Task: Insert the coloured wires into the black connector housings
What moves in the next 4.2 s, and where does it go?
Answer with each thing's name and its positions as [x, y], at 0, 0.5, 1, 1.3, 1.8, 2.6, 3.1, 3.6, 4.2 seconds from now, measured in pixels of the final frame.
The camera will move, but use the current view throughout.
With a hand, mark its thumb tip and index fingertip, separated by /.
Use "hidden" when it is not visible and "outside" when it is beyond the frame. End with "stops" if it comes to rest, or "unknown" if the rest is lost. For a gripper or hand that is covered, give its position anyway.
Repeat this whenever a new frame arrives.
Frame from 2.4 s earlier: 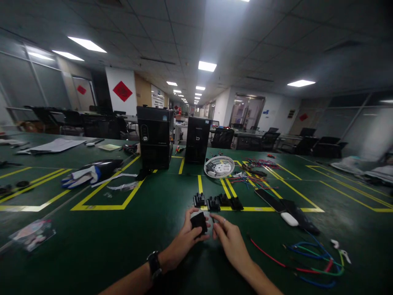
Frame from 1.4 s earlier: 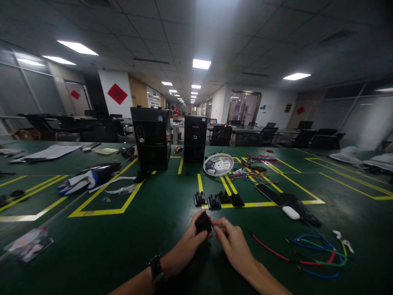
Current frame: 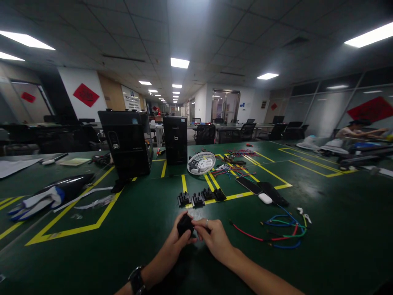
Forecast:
black connector housing: [185, 225] [180, 221] [167, 204] [165, 200] stops
black connector housing: [184, 199] [184, 199] [184, 199] [184, 199] [186, 202] [196, 225] [199, 224] [200, 224] [191, 217]
blue wire: [194, 224] [189, 228] [189, 253] [206, 243] stops
red wire: [267, 240] [267, 240] [267, 240] [288, 236] [258, 225] [248, 230] [248, 232] [249, 229] [244, 231]
left hand: [189, 227]/[187, 211] [175, 213]/[178, 202] [164, 192]/[168, 197] [162, 189]/[164, 191] [192, 209]/[187, 198] [205, 232]/[198, 214] [201, 234]/[201, 212] [198, 237]/[201, 211] [191, 215]/[191, 205]
right hand: [196, 226]/[189, 226] [195, 226]/[201, 229] [192, 247]/[188, 250] [232, 221]/[231, 215] [219, 208]/[216, 209] [207, 219]/[204, 220] [206, 216]/[205, 220] [206, 218]/[204, 224] [203, 218]/[203, 223]

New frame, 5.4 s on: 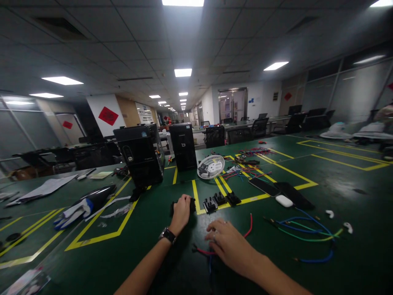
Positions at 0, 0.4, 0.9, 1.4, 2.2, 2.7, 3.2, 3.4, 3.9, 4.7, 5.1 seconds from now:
black connector housing: [210, 206] [210, 206] [211, 204] [213, 209] [216, 220] [216, 220] [217, 220] [213, 220] [223, 219] [180, 179] [205, 195]
red wire: [212, 253] [224, 255] stops
long blue wire: [319, 261] [294, 255] [263, 248] [233, 241] hidden hidden [236, 244] [235, 246] [234, 251] [232, 261] [222, 268]
left hand: [190, 196]/[193, 201] [188, 195]/[190, 199] [214, 210]/[211, 202] unknown
right hand: [213, 240]/[208, 242] [281, 231]/[273, 226] [283, 247]/[275, 243] [219, 216]/[219, 215] [223, 217]/[227, 224] [223, 217]/[226, 225] [223, 217]/[228, 226] [222, 217]/[228, 230] [231, 220]/[233, 234] [222, 217]/[223, 233] [231, 226]/[225, 228]

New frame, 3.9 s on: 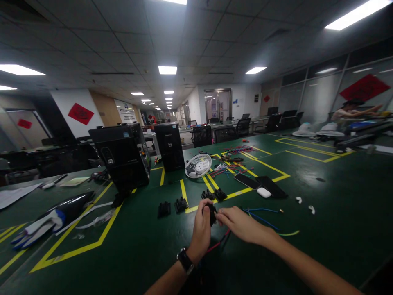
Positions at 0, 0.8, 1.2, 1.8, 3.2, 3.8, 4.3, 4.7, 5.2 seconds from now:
black connector housing: [211, 214] [168, 179] [193, 193] [195, 200] stops
black connector housing: [207, 195] [207, 195] [207, 195] [207, 195] [199, 216] [200, 216] [201, 217] [198, 211] [174, 190]
long blue wire: [219, 242] [218, 253] [208, 260] stops
green wire: [286, 234] [286, 234] [286, 234] [296, 229] [243, 226] [243, 226] [245, 231] [241, 228] [236, 235]
left hand: [207, 205]/[213, 204] [159, 174]/[169, 172] [190, 182]/[193, 187] [190, 187]/[190, 187] [209, 221]/[199, 207] [207, 221]/[199, 206] [207, 222]/[199, 206] [191, 201]/[195, 196] [161, 186]/[167, 184]
right hand: [218, 214]/[220, 227] [210, 212]/[211, 227] [218, 220]/[213, 222] [252, 216]/[253, 219] [215, 222]/[205, 209] [214, 222]/[205, 208] [213, 224]/[204, 208] [212, 218]/[207, 222] [205, 231]/[202, 241]

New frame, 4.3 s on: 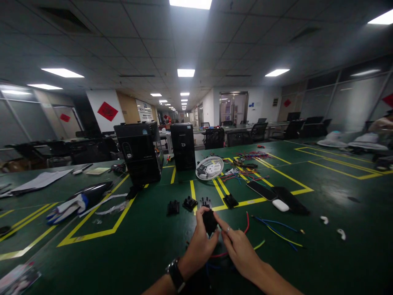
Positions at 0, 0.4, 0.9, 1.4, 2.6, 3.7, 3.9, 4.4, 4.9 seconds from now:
black connector housing: [209, 221] [207, 215] [185, 190] [209, 211] [216, 203] stops
black connector housing: [231, 201] [231, 201] [231, 201] [231, 201] [231, 201] [222, 203] [196, 214] [181, 220] [183, 221]
long blue wire: [214, 267] [214, 267] [214, 267] [214, 267] hidden [195, 275] stops
green wire: [259, 245] [254, 241] [248, 247] [220, 263] hidden [208, 265] stops
short blue wire: [281, 236] [281, 236] [281, 236] [281, 236] [263, 221] [259, 205] [242, 210] [198, 220] [200, 226]
left hand: [217, 228]/[209, 210] [201, 204]/[205, 199] [173, 185]/[178, 184] [204, 195]/[206, 196] unknown
right hand: [223, 231]/[214, 213] [222, 225]/[216, 228] [213, 237]/[210, 247] [210, 221]/[205, 199] [271, 225]/[268, 225] [260, 209]/[258, 206] [244, 210]/[240, 209] [200, 225]/[192, 218] [200, 232]/[192, 222]

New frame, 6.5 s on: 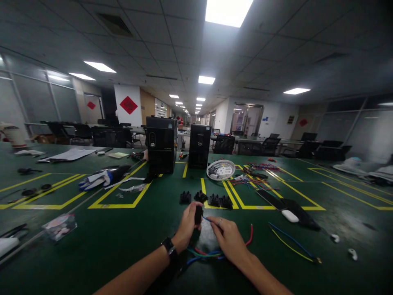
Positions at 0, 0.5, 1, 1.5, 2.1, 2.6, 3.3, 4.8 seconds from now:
black connector housing: [185, 197] [185, 197] [185, 197] [185, 197] [194, 198] [201, 198] [227, 203] [199, 206]
black connector housing: [201, 197] [201, 197] [201, 197] [201, 197] [201, 197] [208, 198] [228, 203] [228, 203]
black connector housing: [198, 215] [195, 213] [187, 207] [204, 217] [242, 207] [241, 205] [260, 206] [260, 206]
short blue wire: [208, 220] [206, 221] [202, 233] [214, 232] stops
thin blue wire: [293, 240] [293, 240] [293, 240] [293, 240] [293, 240] [293, 240] [286, 236] [213, 210]
left hand: [195, 202]/[202, 204] [190, 200]/[198, 202] [180, 199]/[188, 199] [197, 203]/[203, 201] [199, 198]/[195, 187] [208, 203]/[205, 193] [229, 205]/[221, 188] [208, 211]/[202, 195]
right hand: [213, 222]/[204, 216] [210, 223]/[202, 214] [210, 231]/[203, 233] [210, 231]/[208, 207] [244, 210]/[242, 199] [244, 209]/[241, 200] [280, 220]/[275, 215] [225, 230]/[218, 226]

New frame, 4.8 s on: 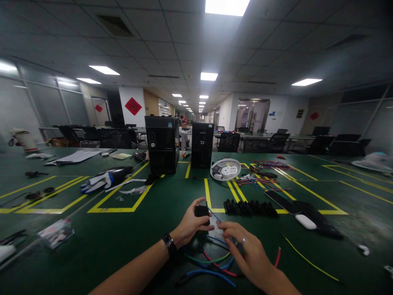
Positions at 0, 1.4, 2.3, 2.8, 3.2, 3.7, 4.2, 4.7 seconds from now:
black connector housing: [201, 211] [203, 213] [201, 211] [204, 212] [211, 218] [199, 174] [200, 199] hidden
thin blue wire: [216, 217] [217, 217] [208, 226] [213, 237] [212, 231] [213, 226] [214, 235] [227, 245]
left hand: [211, 218]/[205, 199] [204, 211]/[204, 201] [205, 207]/[205, 202] [209, 210]/[208, 203] [210, 211]/[214, 210] [193, 168]/[199, 169] [199, 189]/[202, 192] [211, 195]/[211, 191]
right hand: [230, 241]/[221, 238] [232, 234]/[219, 228] [224, 248]/[208, 239] [220, 241]/[212, 239] [217, 235]/[208, 242] [225, 230]/[219, 238] [232, 235]/[226, 235] [290, 238]/[282, 236]

